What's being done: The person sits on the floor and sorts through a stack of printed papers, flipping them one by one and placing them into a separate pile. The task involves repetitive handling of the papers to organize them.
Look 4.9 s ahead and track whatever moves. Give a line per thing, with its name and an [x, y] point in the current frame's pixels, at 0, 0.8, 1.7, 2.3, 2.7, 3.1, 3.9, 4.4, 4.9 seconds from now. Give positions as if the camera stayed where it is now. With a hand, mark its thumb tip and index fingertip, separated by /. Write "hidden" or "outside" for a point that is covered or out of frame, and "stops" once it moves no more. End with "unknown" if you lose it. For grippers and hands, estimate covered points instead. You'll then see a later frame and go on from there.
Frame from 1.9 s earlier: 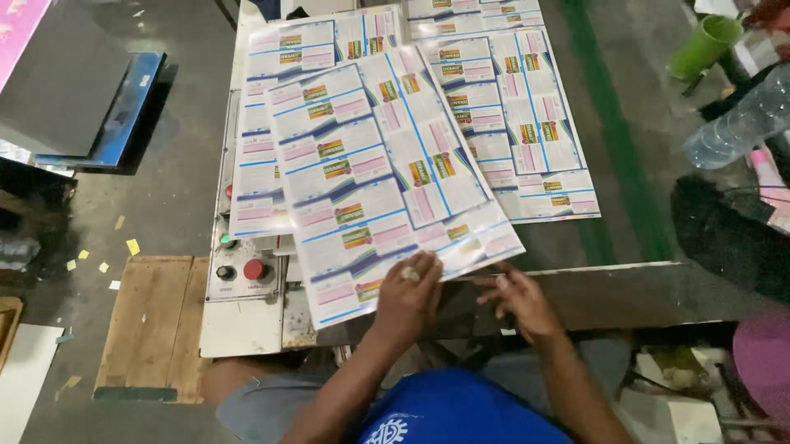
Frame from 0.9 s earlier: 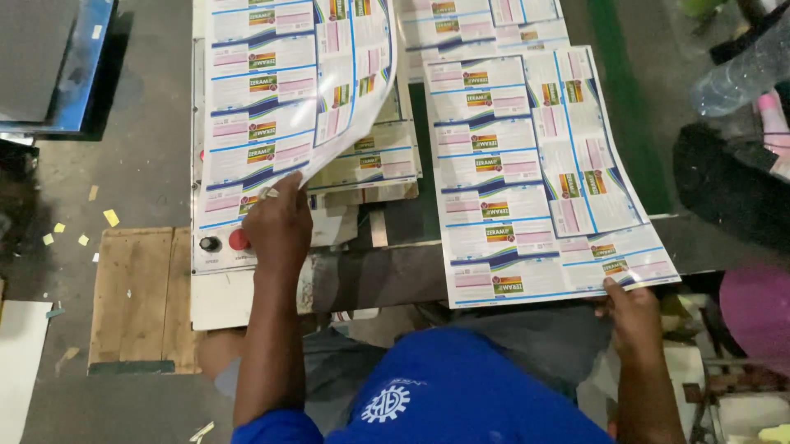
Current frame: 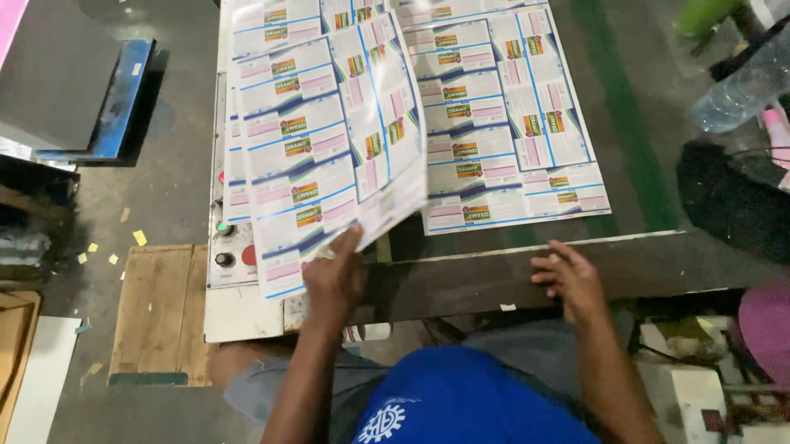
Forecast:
printed label sheet: [331, 146] [468, 209] [519, 202] [483, 128] [483, 128] [483, 128] hidden hidden hidden
printed label sheet: [284, 27] [284, 27] [313, 135] [351, 182] [421, 189] [526, 201] [493, 169] [425, 145] [425, 145]
printed label sheet: hidden hidden [234, 132] [234, 132] [234, 132] [289, 126] [279, 150] [275, 209] [439, 190]
left hand: [350, 252]/[352, 226] [335, 228]/[324, 198] [310, 204]/[308, 195] [400, 254]/[403, 238] [336, 211]/[322, 185] [310, 201]/[303, 186] [304, 204]/[303, 196] [399, 269]/[403, 246] [328, 206]/[298, 173]
right hand: [557, 255]/[560, 240] [564, 289]/[562, 280] [580, 270]/[578, 260] [457, 268]/[453, 248] [521, 271]/[517, 264] [598, 302]/[595, 290] [567, 248]/[565, 240] [463, 264]/[456, 246] [552, 276]/[550, 266]

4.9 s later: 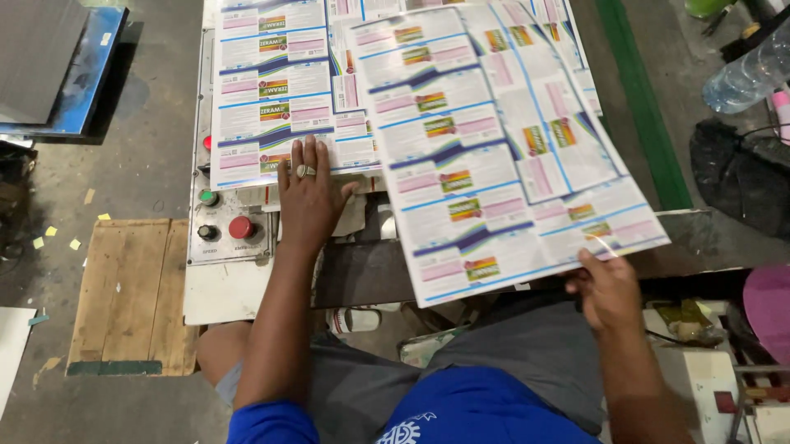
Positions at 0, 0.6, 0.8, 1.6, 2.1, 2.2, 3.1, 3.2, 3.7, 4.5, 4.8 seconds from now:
printed label sheet: [496, 150] [566, 175] [556, 162] [545, 58] [545, 58] [545, 58] hidden hidden hidden hidden hidden
printed label sheet: [302, 74] [325, 88] [330, 93] [399, 131] [505, 165] [528, 166] [543, 146] [540, 124] [527, 74] stops
printed label sheet: hidden [405, 127] [405, 127] [405, 127] [405, 127] [405, 127] [334, 78] [332, 73] [344, 87] [535, 143] [566, 175]
printed label sheet: hidden hidden hidden hidden hidden hidden [397, 129] [397, 129] [397, 129] [397, 129] [318, 85]
left hand: [351, 182]/[323, 145] [323, 166]/[321, 155] [328, 171]/[328, 157] [443, 244]/[441, 221] [355, 186]/[326, 146] [354, 191]/[325, 148] [325, 154]/[323, 149] [325, 157]/[323, 151] [390, 199]/[390, 181] [358, 182]/[324, 136] [334, 178]/[325, 153]
right hand: [580, 252]/[577, 243] [626, 296]/[622, 288] [608, 273]/[603, 268] [495, 236]/[483, 229] [599, 265]/[597, 254] [621, 275]/[619, 263] [614, 252]/[611, 244] [606, 222]/[604, 213] [535, 232]/[533, 214] [632, 267]/[621, 264] [660, 298]/[656, 299]

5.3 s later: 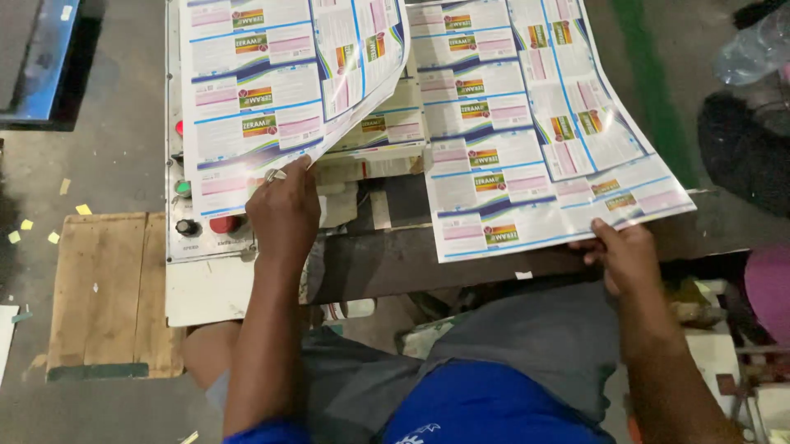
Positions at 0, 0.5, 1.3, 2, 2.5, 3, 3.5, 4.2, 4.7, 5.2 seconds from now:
printed label sheet: [537, 126] [498, 47] [498, 47] hidden hidden hidden hidden hidden hidden hidden
printed label sheet: [296, 80] [295, 92] [467, 128] [550, 170] [522, 75] [511, 19] hidden hidden hidden hidden
printed label sheet: [383, 127] [383, 127] [383, 127] [300, 81] [290, 68] [338, 102] [499, 129] [537, 115] [509, 22] [509, 22]
printed label sheet: hidden hidden hidden [385, 137] [385, 137] [385, 137] [385, 137] [296, 56] [301, 62] [418, 128]
left hand: [309, 170]/[308, 161] [313, 184]/[319, 159] [349, 180]/[343, 159] [307, 161]/[305, 160] [310, 179]/[309, 165] [412, 226]/[416, 199] [341, 172]/[320, 140] [299, 150]/[297, 147] [342, 176]/[339, 160] [376, 214]/[372, 185]
right hand: [599, 224]/[594, 220] [568, 203]/[571, 185] [580, 213]/[577, 196] [635, 266]/[638, 253] [595, 173]/[593, 165] [461, 212]/[451, 200] [607, 242]/[605, 232] [603, 229]/[599, 221] [547, 202]/[545, 185] [519, 199]/[520, 182]

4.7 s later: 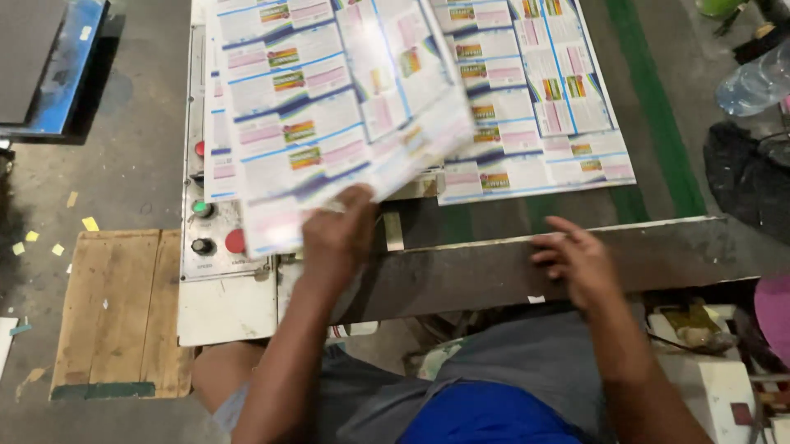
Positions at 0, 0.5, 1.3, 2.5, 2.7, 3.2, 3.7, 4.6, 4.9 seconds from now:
printed label sheet: [339, 105] [438, 159] [574, 192] [567, 79] [567, 79] hidden hidden hidden hidden
printed label sheet: [219, 130] [219, 130] [345, 115] [423, 158] [500, 159] [566, 197] [542, 161] [554, 80] hidden
printed label sheet: hidden hidden [403, 145] [403, 145] [403, 145] [315, 106] [316, 115] [426, 151] [546, 167]
left hand: [364, 205]/[362, 190] [396, 243]/[393, 214] [318, 178]/[319, 167] [389, 235]/[384, 211] [351, 202]/[322, 164] [309, 181]/[305, 169] [310, 187]/[308, 175] [373, 224]/[367, 196] [350, 203]/[316, 161]
right hand: [561, 232]/[558, 215] [534, 229]/[535, 212] [643, 294]/[644, 285] [535, 238]/[530, 231] [605, 262]/[606, 250] [652, 312]/[649, 304] [612, 255]/[608, 248] [537, 239]/[534, 229] [640, 281]/[634, 268]

